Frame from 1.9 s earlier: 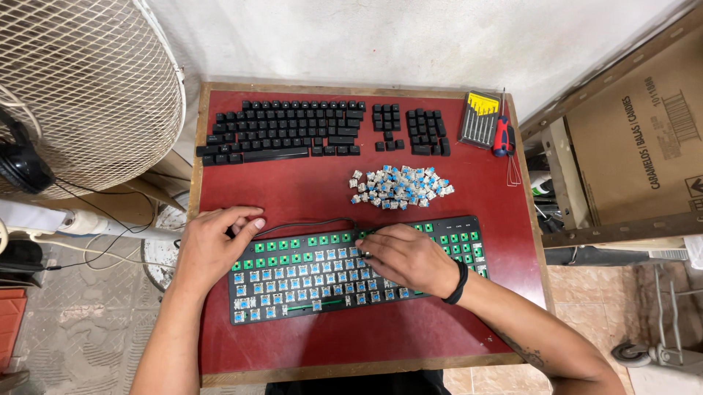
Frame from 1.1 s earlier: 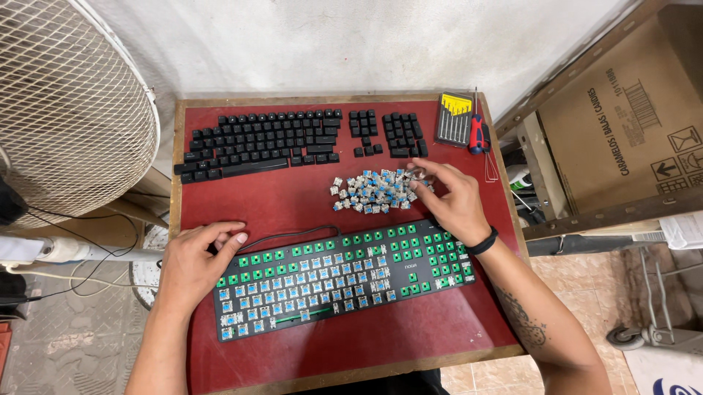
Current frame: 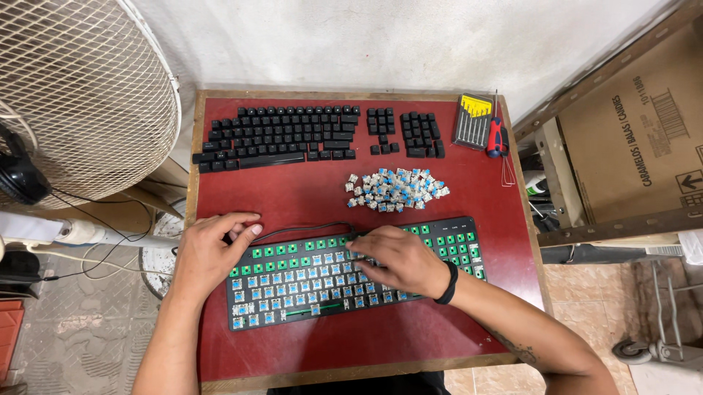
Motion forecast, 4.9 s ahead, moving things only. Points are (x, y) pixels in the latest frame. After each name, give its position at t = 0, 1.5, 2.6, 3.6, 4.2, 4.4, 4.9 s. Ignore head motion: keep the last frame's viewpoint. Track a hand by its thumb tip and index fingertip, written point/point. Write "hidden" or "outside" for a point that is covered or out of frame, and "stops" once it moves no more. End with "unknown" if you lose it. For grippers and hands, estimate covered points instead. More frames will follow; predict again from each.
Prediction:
small metal switch puller: (357, 257) (364, 245) (438, 195) (400, 225) (324, 259) (327, 257) (335, 252)
blue and white key switch: (351, 256) (434, 215) stops
right hand: (358, 262)/(348, 249) (357, 253)/(345, 236) (428, 205)/(426, 181) (394, 234)/(386, 212) (326, 266)/(315, 252) (324, 267)/(313, 258) (333, 258)/(320, 241)

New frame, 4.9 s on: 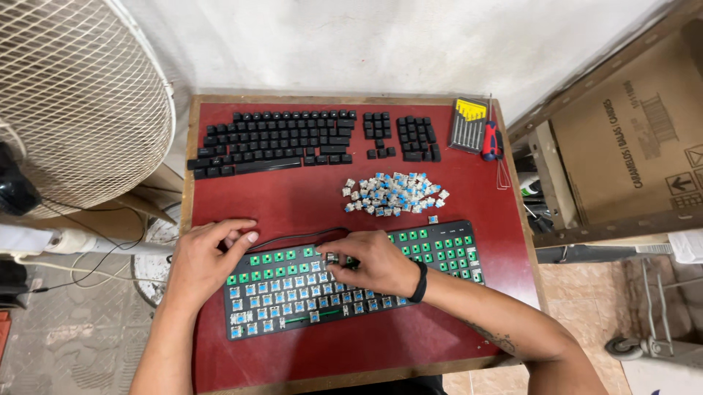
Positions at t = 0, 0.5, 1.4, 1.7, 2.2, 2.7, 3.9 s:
small metal switch puller: (334, 259) (363, 239) (461, 178) (405, 218) (321, 261) hidden (453, 179)
blue and white key switch: (331, 258) (353, 239) (449, 182) hidden hidden hidden hidden
blue and white key switch: hidden hidden (320, 262) (320, 262) (320, 262) (311, 263) (442, 187)
right hand: (332, 265)/(319, 248) (354, 249)/(349, 230) (453, 183)/(457, 162) (395, 230)/(390, 204) (317, 270)/(302, 251) (313, 278)/(300, 267) (447, 187)/(449, 162)

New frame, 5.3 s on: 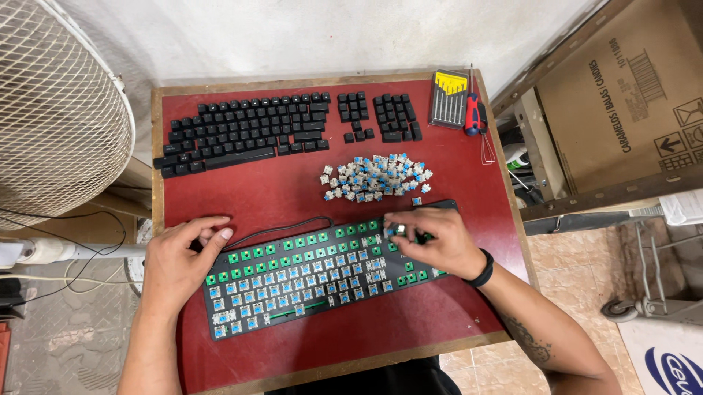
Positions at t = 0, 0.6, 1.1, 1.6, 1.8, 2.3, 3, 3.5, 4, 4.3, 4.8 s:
small metal switch puller: (400, 229) (426, 167) (404, 217) (365, 255) (366, 254) (371, 252) (423, 167) (421, 171) (425, 170) (423, 168) (394, 215)
blue and white key switch: hidden hidden (362, 253) (361, 254) (361, 254) (365, 253) (416, 168) (415, 170) hidden hidden hidden
right hand: (393, 237)/(386, 217) (421, 175)/(422, 152) (394, 226)/(388, 199) (365, 257)/(354, 245) (364, 261)/(354, 252) (368, 260)/(357, 242) (414, 174)/(412, 151) (415, 175)/(410, 158) (416, 176)/(416, 154) (417, 172)/(417, 151) (386, 222)/(378, 199)

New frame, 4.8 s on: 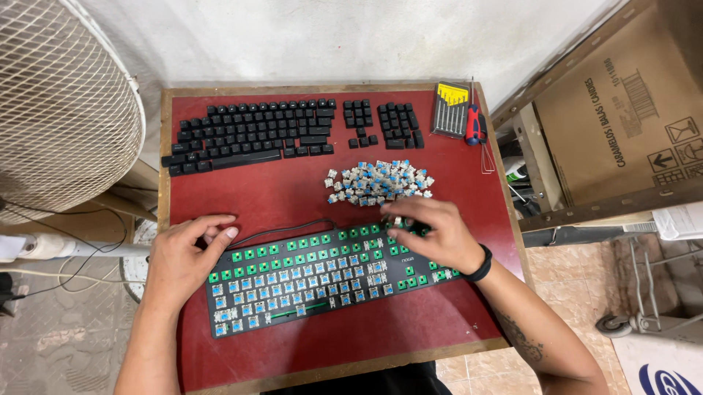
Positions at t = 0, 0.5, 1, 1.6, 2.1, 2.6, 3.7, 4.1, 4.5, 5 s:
small metal switch puller: (399, 222) (357, 264) (368, 256) (431, 178) (438, 175) (427, 190) (353, 261) (341, 267) (353, 259) (423, 172)
blue and white key switch: (364, 257) (362, 257) (361, 256) (424, 181) (430, 181) hidden hidden hidden hidden hidden
blue and white key switch: hidden hidden hidden hidden hidden (349, 261) (349, 261) (338, 266) (348, 260) (416, 175)
right hand: (390, 229)/(384, 206) (357, 268)/(347, 256) (366, 263)/(357, 247) (422, 185)/(423, 163) (432, 184)/(430, 162) (424, 200)/(417, 182) (349, 270)/(337, 253) (344, 274)/(334, 262) (352, 264)/(341, 248) (418, 184)/(417, 160)

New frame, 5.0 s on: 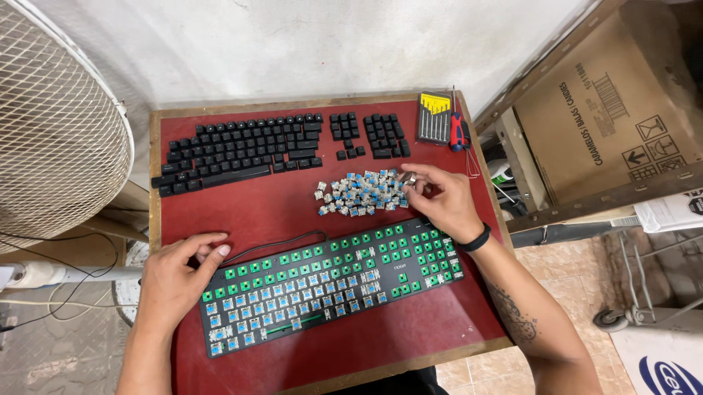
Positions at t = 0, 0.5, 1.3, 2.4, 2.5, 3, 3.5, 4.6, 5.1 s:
small metal switch puller: (410, 179) (413, 172) (332, 271) (381, 196) (395, 177) (407, 162) (400, 171) (439, 210) (446, 204)
blue and white key switch: hidden hidden (328, 273) (375, 197) (389, 179) (401, 169) (395, 173) hidden hidden
left hand: (226, 249)/(226, 237) (224, 249)/(225, 236) (225, 250)/(225, 238) (223, 251)/(224, 239) (224, 250)/(224, 238) (222, 249)/(222, 236) (220, 251)/(222, 236) (205, 243)/(224, 242) (209, 237)/(230, 241)
right hand: (405, 191)/(403, 167) (408, 181)/(406, 158) (330, 278)/(316, 262) (378, 206)/(368, 182) (388, 188)/(384, 164) (404, 172)/(400, 152) (395, 180)/(389, 161) (442, 217)/(442, 194) (451, 210)/(450, 187)

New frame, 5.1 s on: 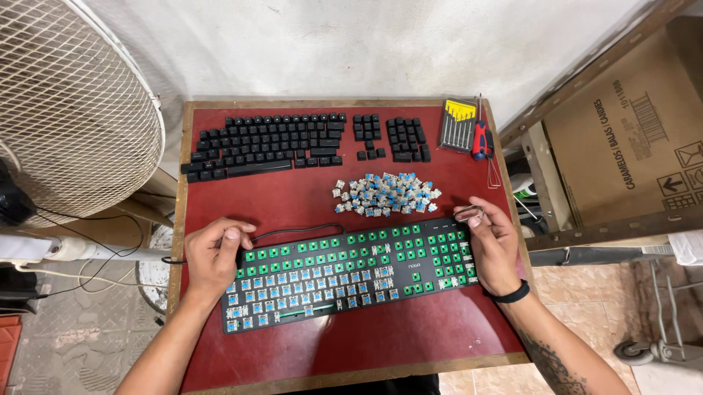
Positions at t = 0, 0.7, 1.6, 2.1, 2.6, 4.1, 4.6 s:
small metal switch puller: (467, 213) (339, 268) (339, 262) (416, 193) (412, 205) (319, 272) (397, 212)
blue and white key switch: hidden (325, 271) (330, 264) (410, 193) (405, 206) hidden hidden
blue and white key switch: hidden hidden hidden hidden hidden (313, 272) (390, 214)
left hand: (235, 225)/(253, 230) (254, 216)/(255, 208) (263, 222)/(265, 211) stops
right hand: (471, 219)/(472, 196) (337, 276)/(327, 257) (333, 270)/(326, 255) (407, 203)/(406, 180) (409, 212)/(405, 192) (320, 277)/(308, 264) (394, 224)/(390, 202)

